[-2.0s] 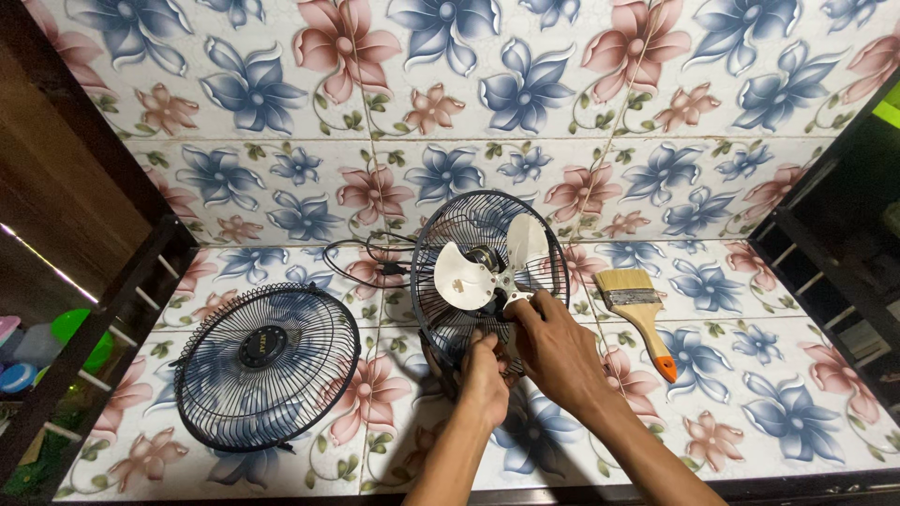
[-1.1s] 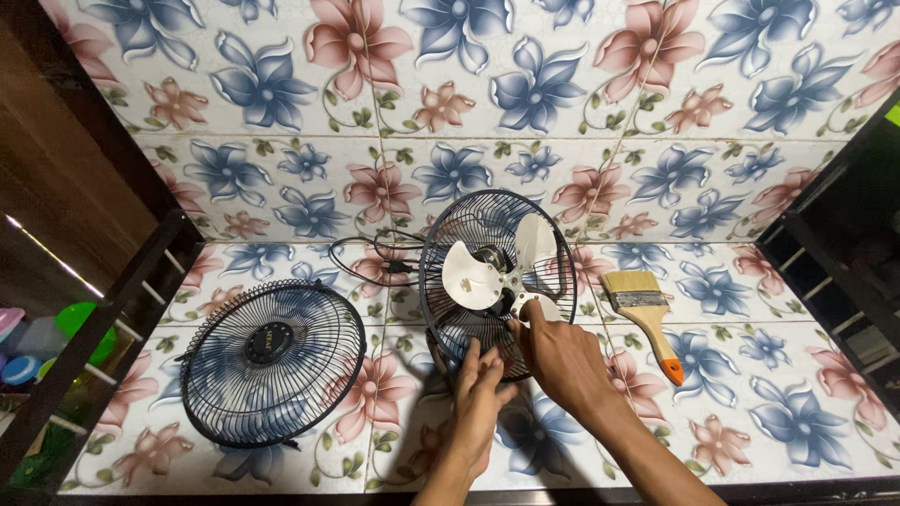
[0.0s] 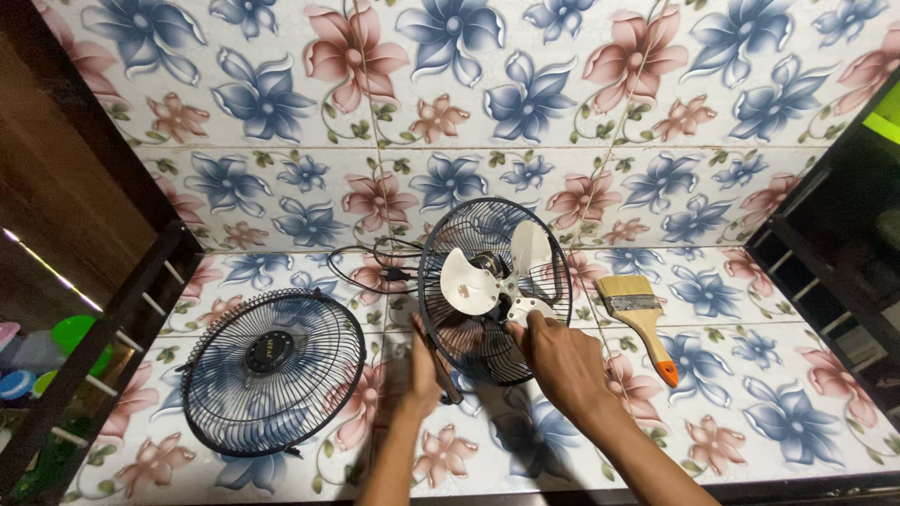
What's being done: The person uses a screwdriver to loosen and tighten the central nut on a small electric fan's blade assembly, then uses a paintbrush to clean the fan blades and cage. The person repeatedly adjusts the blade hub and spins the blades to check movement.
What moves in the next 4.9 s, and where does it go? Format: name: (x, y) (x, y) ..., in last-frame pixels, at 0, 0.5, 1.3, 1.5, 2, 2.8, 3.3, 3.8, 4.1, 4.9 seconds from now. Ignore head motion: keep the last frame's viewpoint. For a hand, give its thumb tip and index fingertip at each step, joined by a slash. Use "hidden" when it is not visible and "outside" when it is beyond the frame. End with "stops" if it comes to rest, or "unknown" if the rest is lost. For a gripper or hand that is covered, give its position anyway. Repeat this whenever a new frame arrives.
left hand: (409, 323)/(445, 313) (463, 357)/(461, 367) (464, 372)/(462, 354) (469, 369)/(466, 349) (468, 368)/(468, 340) (467, 369)/(465, 356) (466, 367)/(458, 361) (480, 376)/(479, 350) (481, 376)/(481, 365) (478, 375)/(470, 359)
right hand: (510, 333)/(537, 331) (513, 321)/(537, 327) (516, 340)/(533, 317) (516, 324)/(538, 331) (512, 327)/(532, 320) (507, 327)/(523, 321) (515, 338)/(530, 325) (508, 333)/(520, 322) (506, 327)/(521, 316) (534, 332)/(526, 357)

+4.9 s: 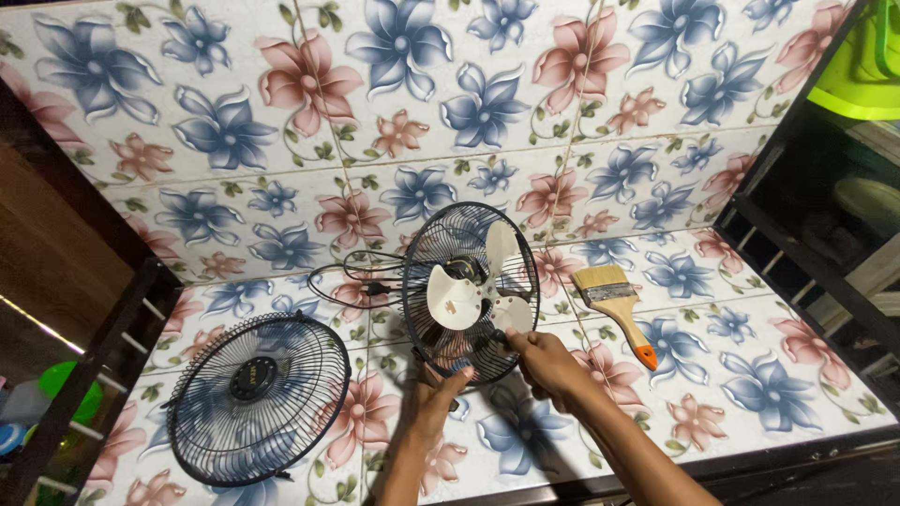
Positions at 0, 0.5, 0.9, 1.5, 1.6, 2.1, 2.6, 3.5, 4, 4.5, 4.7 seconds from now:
small black fan with white blades: (471, 294) (459, 295) (449, 293) stops
black-handled screwdriver: (498, 335) (640, 378) (661, 361) (645, 358) (644, 359) (644, 360) (641, 358) (613, 362) (603, 365) (591, 375) (558, 375)
left hand: (463, 379)/(454, 364) (435, 369)/(437, 360) (401, 354)/(405, 354) (412, 352)/(361, 330) (407, 347)/(365, 312) (424, 349)/(358, 325) (454, 366)/(418, 333) (577, 348)/(576, 340) (564, 326)/(568, 322) (557, 337)/(567, 335) (519, 335)/(529, 335)
right hand: (511, 331)/(506, 355) (636, 380)/(635, 376) (652, 376)/(646, 381) (639, 369)/(643, 372) (638, 369)/(643, 370) (638, 368)/(644, 371) (635, 367)/(643, 369) (613, 371)/(617, 370) (607, 374)/(606, 368) (594, 382)/(588, 374) (564, 383)/(562, 378)

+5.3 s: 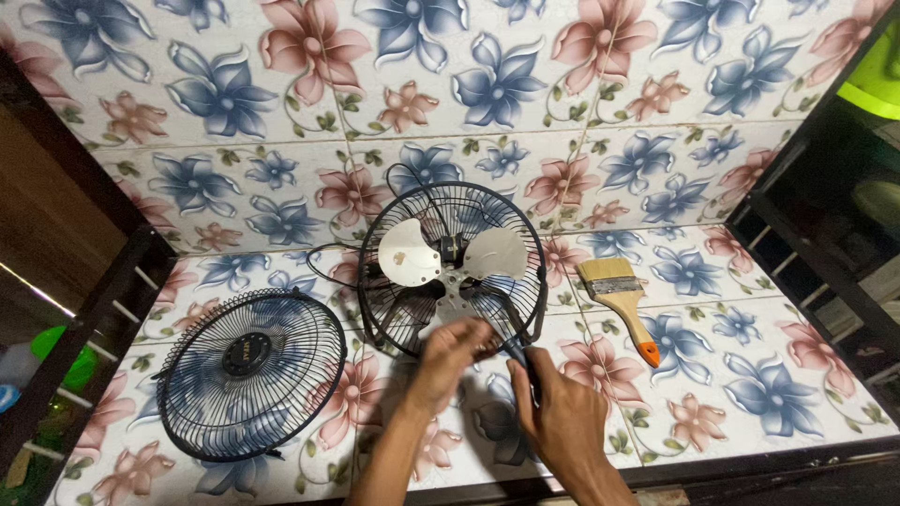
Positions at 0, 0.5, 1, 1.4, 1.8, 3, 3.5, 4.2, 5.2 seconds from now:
black-handled screwdriver: (515, 351) (505, 359) (512, 344) (525, 311) (534, 296) (492, 342) (487, 347) (490, 353) (487, 346)
left hand: (486, 329)/(492, 339) (441, 315)/(451, 312) (380, 265)/(385, 260) (404, 252)/(393, 258) (409, 288)/(396, 296) (413, 320)/(427, 319) (421, 313)/(435, 304) (435, 320)/(450, 316) (446, 305)/(461, 302)
right hand: (514, 366)/(525, 357) (504, 371)/(513, 362) (512, 363)/(518, 354) (531, 324)/(525, 334) (539, 307)/(531, 320) (496, 358)/(502, 339) (492, 363)/(499, 344) (493, 373)/(506, 353) (488, 371)/(490, 326)

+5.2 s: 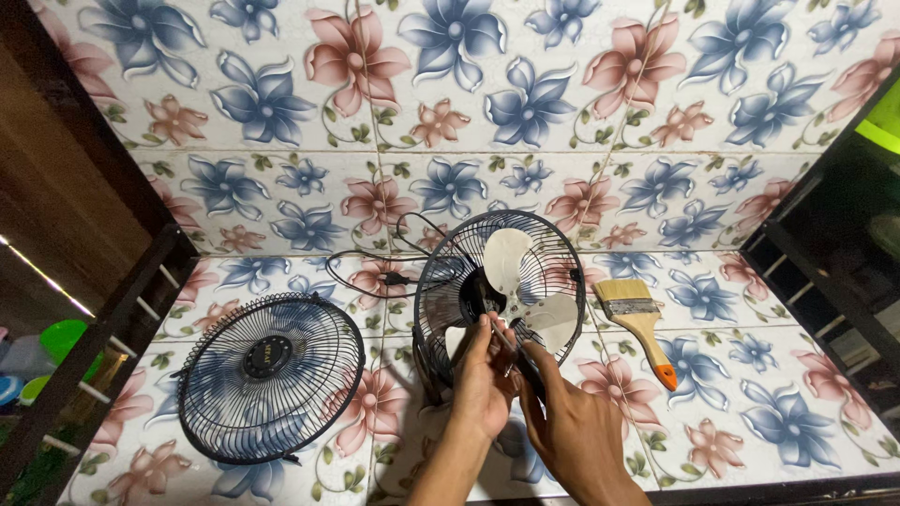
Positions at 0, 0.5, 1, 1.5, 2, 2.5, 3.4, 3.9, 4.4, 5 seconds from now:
small black fan with white blades: (499, 302) (499, 302) (499, 302) (501, 303) (512, 306) (528, 316) stops
black-handled screwdriver: (523, 363) (516, 377) (514, 374) (525, 336) (543, 335) (553, 339) hidden hidden hidden hidden
left hand: (481, 320)/(494, 318) (480, 331)/(494, 327) (475, 341)/(489, 337) (463, 340)/(410, 305) (430, 295)/(429, 294) (472, 327)/(458, 329) (484, 352)/(478, 323) (494, 360)/(485, 336) (496, 362)/(495, 339) (494, 365)/(488, 333)
right hand: (524, 387)/(527, 343) (499, 382)/(497, 325) (496, 370)/(488, 325) (516, 337)/(499, 293) (532, 336)/(519, 297) (544, 344)/(519, 315) (525, 333)/(498, 316) (515, 316)/(512, 314) (526, 312)/(524, 306) (521, 309)/(518, 297)

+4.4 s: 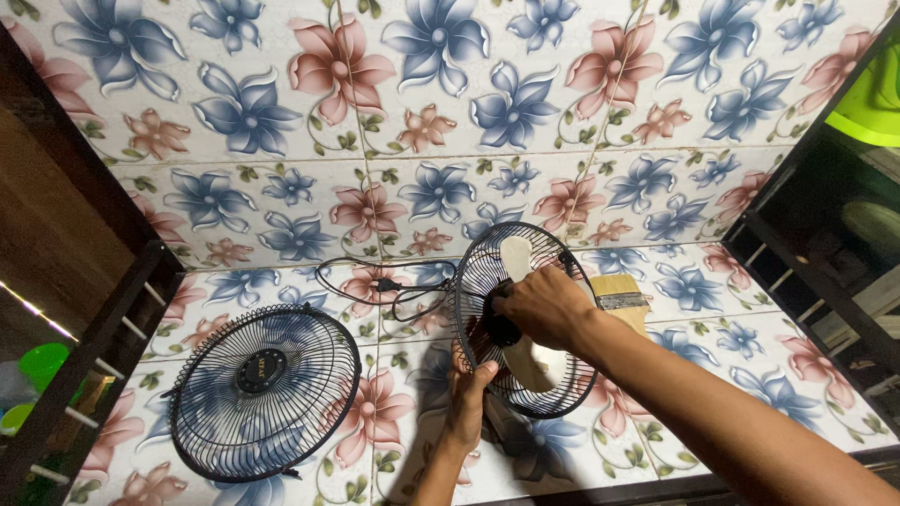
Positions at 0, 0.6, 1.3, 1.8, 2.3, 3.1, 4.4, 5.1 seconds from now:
left hand: (492, 364)/(489, 340) (490, 367)/(482, 335) (490, 369)/(484, 334) (488, 369)/(484, 334) (488, 367)/(484, 330) (488, 369)/(486, 331) (483, 371)/(478, 335) (508, 382)/(476, 334)
right hand: (519, 312)/(516, 307) (516, 309)/(512, 298) (513, 309)/(510, 296) (513, 322)/(519, 284) (517, 316)/(530, 287) (506, 297)/(531, 290) (506, 307)/(527, 288) (515, 316)/(523, 289)

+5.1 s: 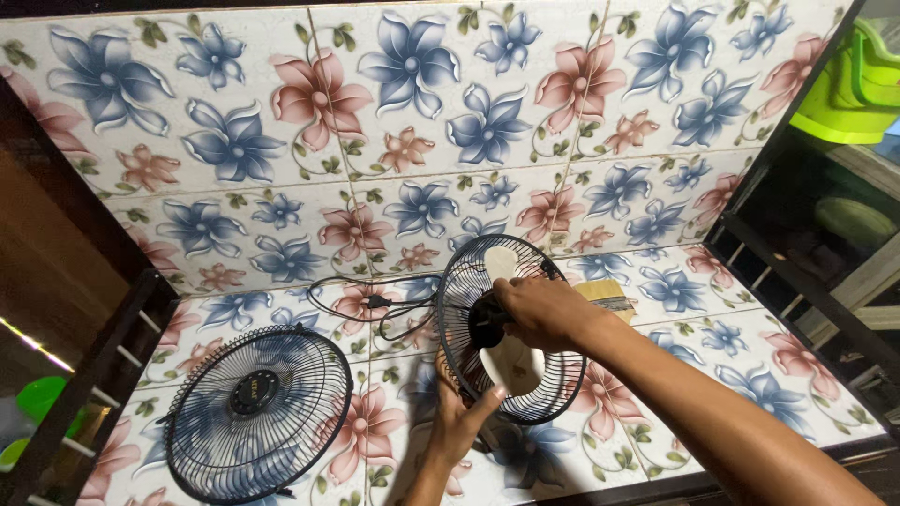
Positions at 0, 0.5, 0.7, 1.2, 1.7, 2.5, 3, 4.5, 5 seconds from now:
small black fan with white blades: (510, 329) (512, 329) (513, 329) (509, 328) (512, 326) (511, 325) (484, 311) (472, 305) (472, 305)
black-handled screwdriver: hidden hidden hidden hidden hidden (537, 336) (576, 327) (572, 380) (528, 363)
left hand: (498, 389)/(466, 343) (513, 398)/(477, 340) (511, 400)/(470, 342) (508, 397)/(472, 346) (509, 399)/(470, 344) (501, 400)/(454, 336) (429, 366)/(431, 314) (508, 400)/(512, 360) (498, 404)/(490, 363)
right hand: (501, 323)/(508, 296) (493, 317)/(521, 305) (504, 323)/(509, 294) (498, 319)/(520, 302) (500, 324)/(504, 303) (530, 341)/(541, 345) (591, 340)/(585, 326) (572, 389)/(585, 399) (525, 367)/(536, 361)

